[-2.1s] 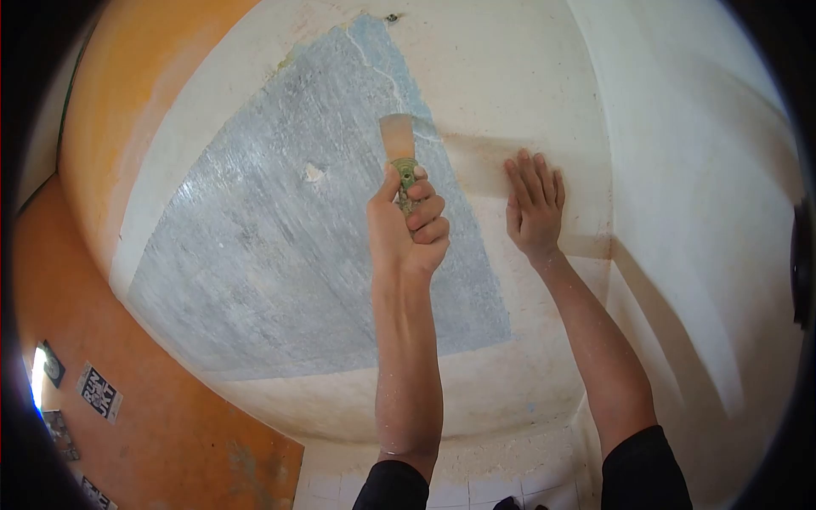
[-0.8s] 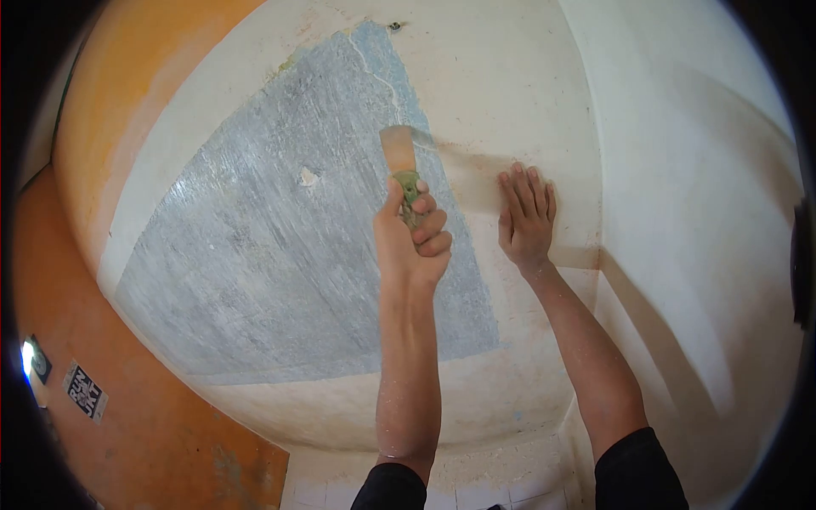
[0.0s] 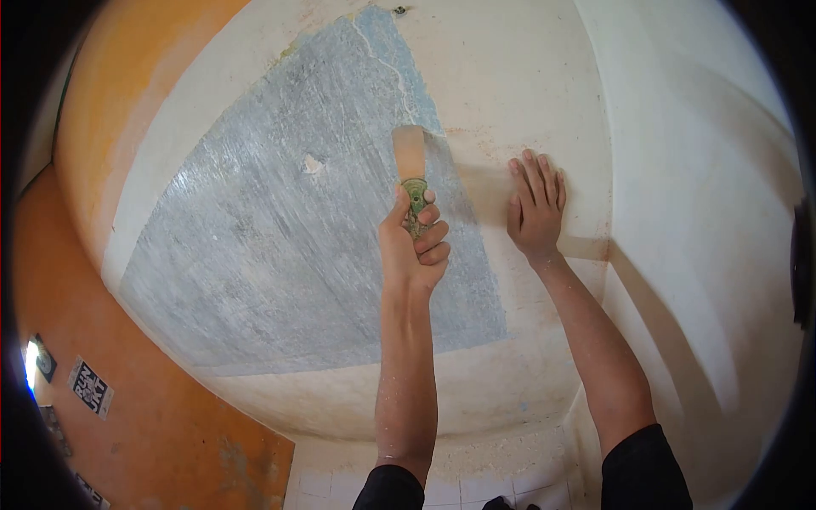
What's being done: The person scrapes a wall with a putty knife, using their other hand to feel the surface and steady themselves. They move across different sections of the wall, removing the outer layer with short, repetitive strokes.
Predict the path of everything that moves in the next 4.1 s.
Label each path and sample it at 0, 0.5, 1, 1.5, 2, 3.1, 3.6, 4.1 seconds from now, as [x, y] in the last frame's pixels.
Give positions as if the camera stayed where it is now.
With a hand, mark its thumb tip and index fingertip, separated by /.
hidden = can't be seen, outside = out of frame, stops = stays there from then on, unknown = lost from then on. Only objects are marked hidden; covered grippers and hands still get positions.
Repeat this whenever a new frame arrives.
putty knife with green handle: [412, 178] [418, 177] [418, 177] [415, 155] [401, 148] [406, 140] [406, 118] [420, 144]
left hand: [400, 188]/[428, 194] [408, 186]/[437, 191] [408, 184]/[437, 185] [407, 169]/[436, 172] [394, 158]/[428, 159] [395, 149]/[429, 144] [394, 125]/[428, 120] [413, 155]/[447, 156]

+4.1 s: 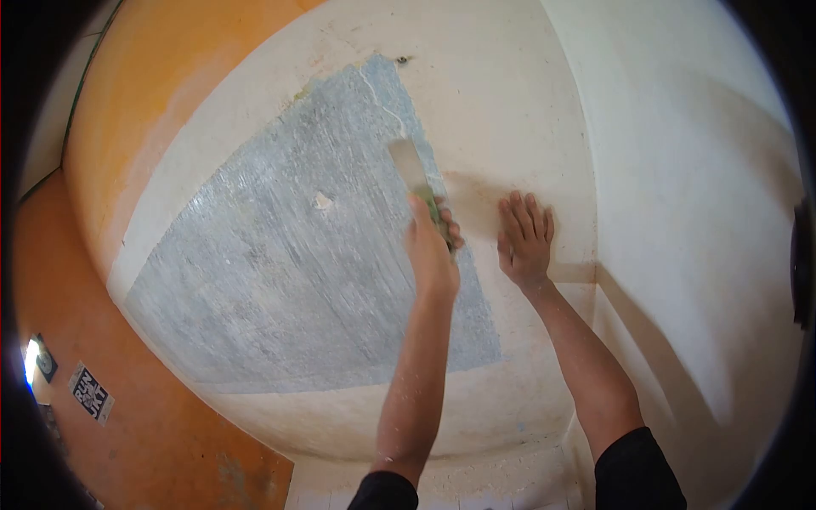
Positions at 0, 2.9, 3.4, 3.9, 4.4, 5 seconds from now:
putty knife with green handle: [420, 187] [396, 185] [392, 184] [414, 203] [406, 198] [391, 185]
left hand: [413, 198]/[442, 198] [246, 329]/[233, 318] [243, 187]/[235, 173] [251, 188]/[240, 172] [246, 190]/[239, 174] [246, 193]/[240, 178]
right hand: [504, 230]/[504, 201] [396, 207]/[405, 185] [396, 203]/[404, 181] [419, 225]/[423, 203] [408, 219]/[417, 197] [393, 205]/[406, 189]

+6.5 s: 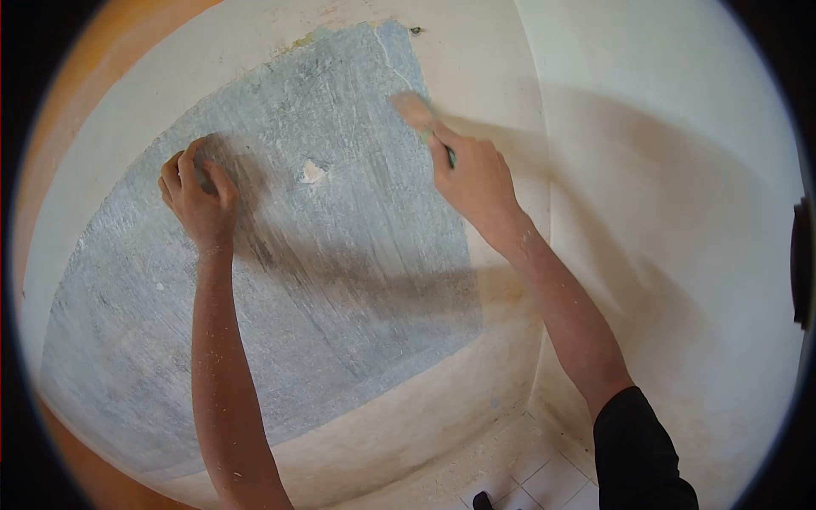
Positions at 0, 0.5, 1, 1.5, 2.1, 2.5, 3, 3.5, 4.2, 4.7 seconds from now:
putty knife with green handle: [427, 127] [420, 128] [404, 108] [397, 52] [397, 52] [385, 59] [373, 60] [378, 64] [457, 204] [458, 181]
left hand: [205, 162]/[201, 140] [217, 178]/[198, 147] [257, 208]/[234, 176] [256, 210]/[239, 177] [260, 208]/[241, 175] [259, 211]/[241, 176] [259, 212]/[241, 176] [256, 214]/[239, 178] [326, 404]/[287, 405] [321, 385]/[285, 393]
right hand: [432, 141]/[430, 130] [436, 144]/[434, 135] [414, 130]/[414, 116] [410, 67]/[406, 61] [408, 75]/[405, 68] [391, 72]/[392, 74] [380, 73]/[382, 75] [388, 79]/[382, 72] [465, 220]/[463, 199] [462, 198]/[463, 181]

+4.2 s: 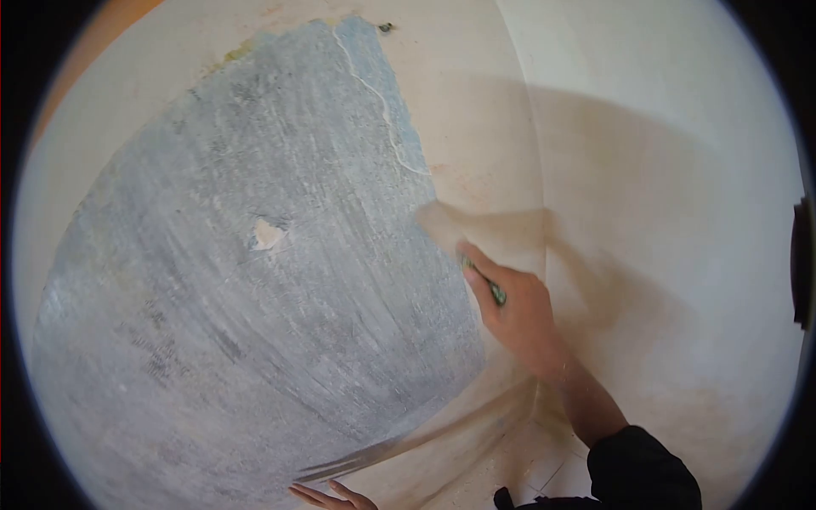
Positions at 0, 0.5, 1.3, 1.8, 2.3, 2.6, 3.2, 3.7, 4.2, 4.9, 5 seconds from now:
putty knife with green handle: [459, 250] [457, 220] [451, 216] [461, 239] [462, 231] [465, 236] [460, 227] [458, 231] [457, 219] [447, 179] [453, 196]
left hand: [336, 481]/[292, 484] [325, 461]/[288, 471] [321, 458]/[287, 470] [340, 451]/[306, 461] [340, 446]/[306, 455] stops
right hand: [471, 270]/[465, 243] [465, 243]/[462, 220] [462, 240]/[457, 213] [471, 265]/[465, 235] [472, 257]/[468, 226] [471, 256]/[467, 225] [472, 249]/[465, 221] [466, 251]/[461, 223] [471, 239]/[461, 218] [466, 200]/[455, 184] [467, 218]/[457, 202]

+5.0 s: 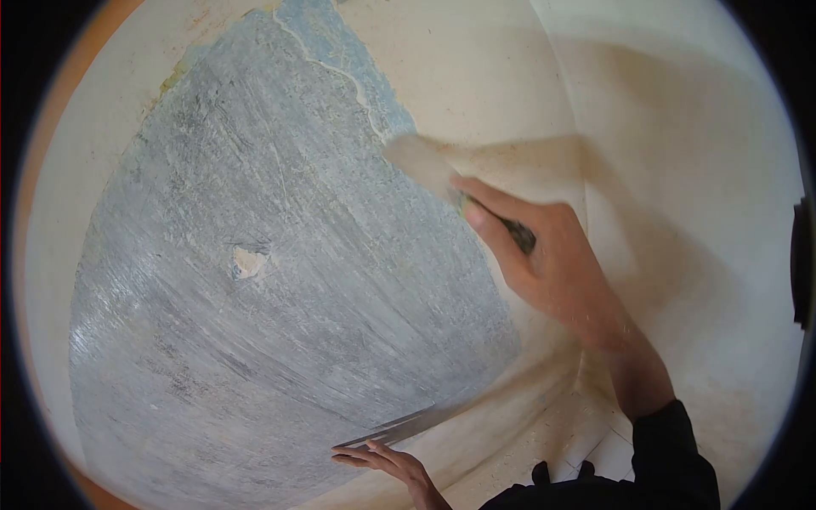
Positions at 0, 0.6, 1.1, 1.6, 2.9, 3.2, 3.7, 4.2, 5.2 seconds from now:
putty knife with green handle: [456, 191] [455, 192] [425, 124] [426, 153] [458, 199] [462, 211] [462, 212] [414, 109] [404, 111]
right hand: [473, 220]/[464, 196] [470, 209]/[456, 190] [452, 149]/[433, 127] [445, 185]/[441, 160] [477, 225]/[464, 195] [478, 236]/[468, 203] [479, 234]/[466, 203] [436, 137]/[418, 111] [426, 130]/[415, 118]

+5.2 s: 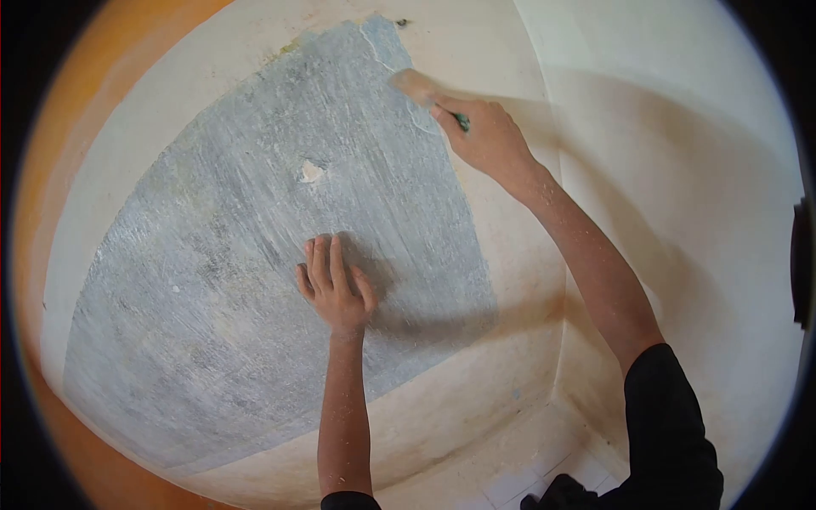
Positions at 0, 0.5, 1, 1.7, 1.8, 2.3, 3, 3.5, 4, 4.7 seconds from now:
putty knife with green handle: [428, 99] [408, 56] [415, 83] [415, 80] [415, 81] [407, 70] [400, 54] [399, 59] [399, 82] [437, 176]
right hand: [439, 111]/[434, 106] [417, 68]/[417, 66] [432, 99]/[430, 92] [425, 93]/[423, 86] [426, 95]/[425, 87] [415, 82]/[419, 77] [403, 66]/[406, 60] [407, 66]/[413, 65] [400, 104]/[399, 92] [511, 190]/[507, 170]

